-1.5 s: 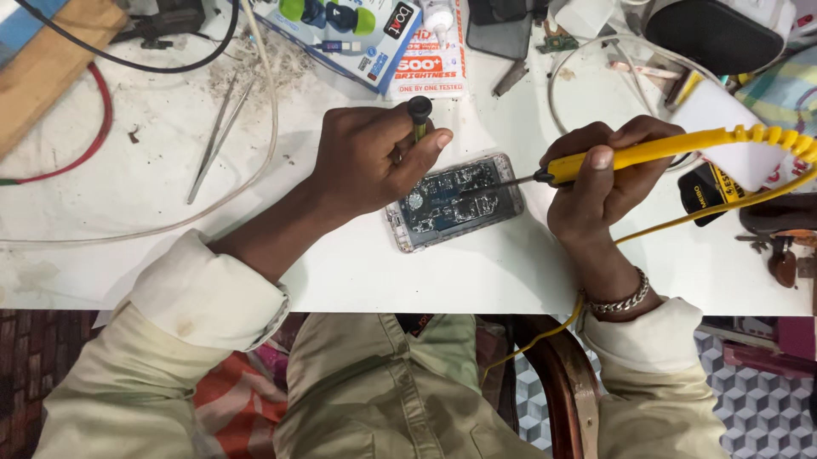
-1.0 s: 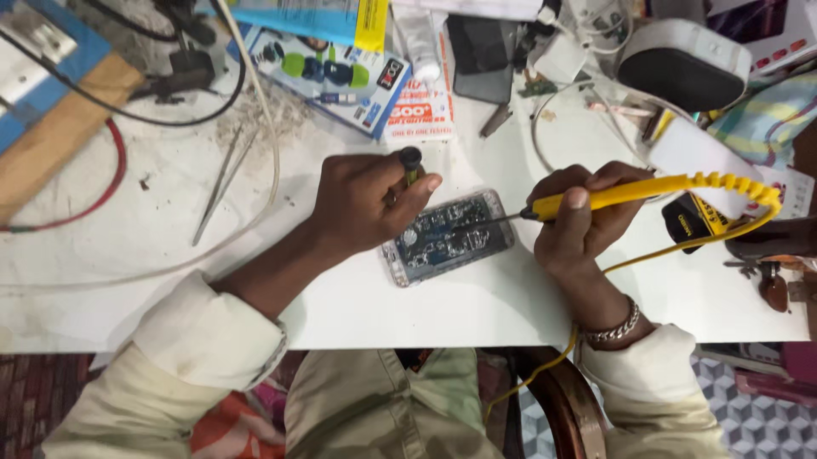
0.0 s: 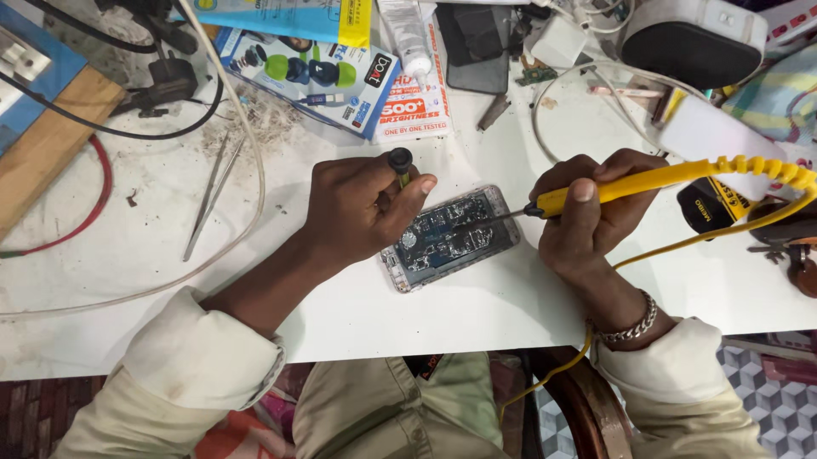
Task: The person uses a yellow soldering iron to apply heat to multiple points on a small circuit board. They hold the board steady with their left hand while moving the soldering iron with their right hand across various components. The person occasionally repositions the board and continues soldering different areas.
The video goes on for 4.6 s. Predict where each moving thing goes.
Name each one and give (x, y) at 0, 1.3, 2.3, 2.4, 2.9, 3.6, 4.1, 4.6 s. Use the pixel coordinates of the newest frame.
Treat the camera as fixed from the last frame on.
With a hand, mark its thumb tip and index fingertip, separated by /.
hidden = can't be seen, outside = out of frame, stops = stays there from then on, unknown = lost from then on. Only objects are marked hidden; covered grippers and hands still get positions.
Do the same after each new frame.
black and green precision screwdriver: (402, 175) (406, 190) (412, 196) (411, 195) (412, 196) (411, 195) (421, 197) (412, 192)
left hand: (430, 179)/(401, 195) (426, 191)/(417, 199) (436, 199)/(422, 204) (436, 198)/(422, 205) (436, 199)/(421, 205) (440, 208)/(428, 205) (445, 213)/(433, 211) (439, 204)/(428, 200)

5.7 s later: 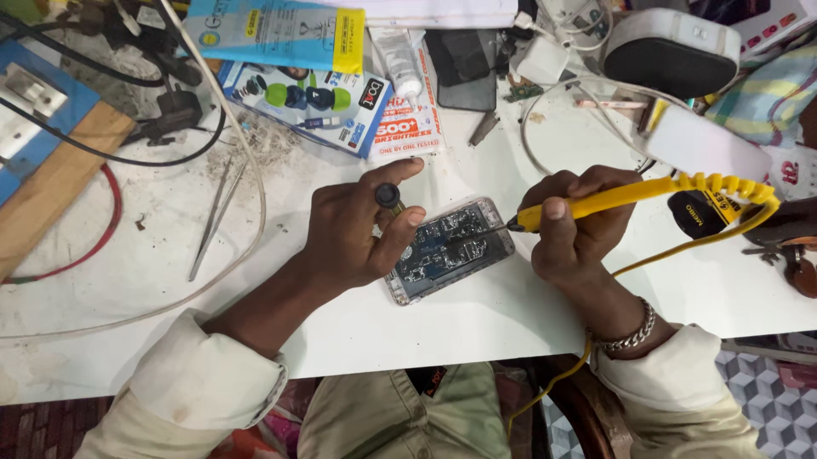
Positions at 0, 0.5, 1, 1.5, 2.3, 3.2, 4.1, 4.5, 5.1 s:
left hand: (419, 208)/(415, 165) (420, 209)/(378, 122) (423, 209)/(402, 143) (422, 207)/(423, 176) (417, 199)/(422, 183) (425, 206)/(414, 179) (430, 209)/(425, 171) stops

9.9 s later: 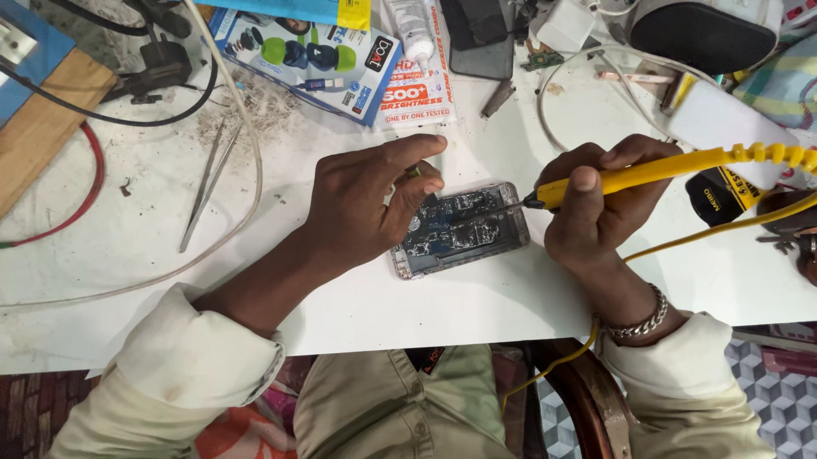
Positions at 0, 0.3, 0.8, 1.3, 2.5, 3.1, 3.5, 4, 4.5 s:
black and green precision screwdriver: (414, 172) (415, 172) (418, 173) (427, 180) (425, 183) stops
left hand: (440, 180)/(436, 144) (440, 180)/(436, 144) (440, 187)/(438, 142) (441, 238)/(446, 144) (448, 196)/(445, 149) (449, 200)/(444, 152) (450, 201)/(444, 157) (453, 204)/(445, 158) (455, 203)/(436, 175)

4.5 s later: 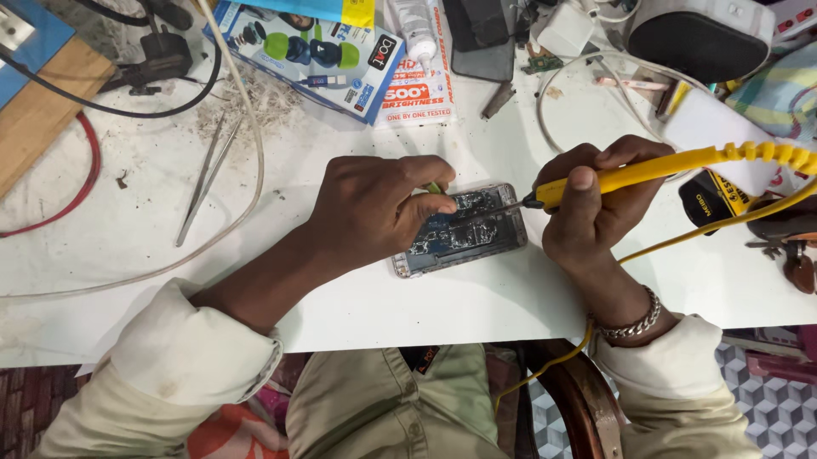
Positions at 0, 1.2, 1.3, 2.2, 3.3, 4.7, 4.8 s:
yellow soldering iron: (619, 177) (628, 174) (629, 173) stops
left hand: (458, 203)/(441, 174) (454, 199)/(441, 159) (455, 198)/(442, 158) (448, 190)/(434, 154) (455, 200)/(441, 163) (452, 192)/(442, 164) (451, 193)/(438, 162)
right hand: (582, 167)/(607, 163) (595, 164)/(618, 160) (596, 163)/(619, 159) (593, 166)/(616, 158) (602, 160)/(621, 155) (596, 157)/(629, 147) (596, 157)/(628, 146)

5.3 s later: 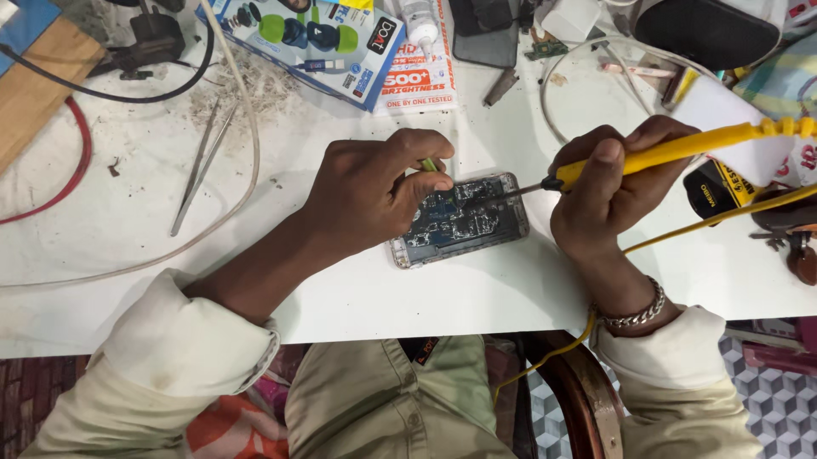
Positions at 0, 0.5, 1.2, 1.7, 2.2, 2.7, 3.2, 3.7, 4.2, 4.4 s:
yellow soldering iron: (643, 158) (643, 150) (641, 188) (655, 230) (630, 197) (600, 230) (707, 246) (537, 414) (344, 308) (281, 278)
black and green precision screwdriver: (429, 166) (429, 156) (448, 209) (459, 240) (445, 188) (487, 330) (431, 244) (363, 141) stops
left hand: (453, 181)/(440, 147) (446, 168)/(433, 128) (455, 214)/(445, 194) (468, 251)/(456, 235) (465, 203)/(472, 186) (494, 302)/(513, 288) (362, 229)/(397, 191) (535, 348)/(539, 342) (387, 274)/(360, 254) (343, 274)/(312, 242)
right hand: (613, 149)/(638, 140) (608, 140)/(631, 134) (623, 184)/(629, 167) (627, 226)/(650, 205) (588, 197)/(612, 176) (558, 247)/(576, 234) (665, 234)/(703, 218) (503, 368)/(543, 358) outside/(415, 441) (518, 446)/(500, 423)

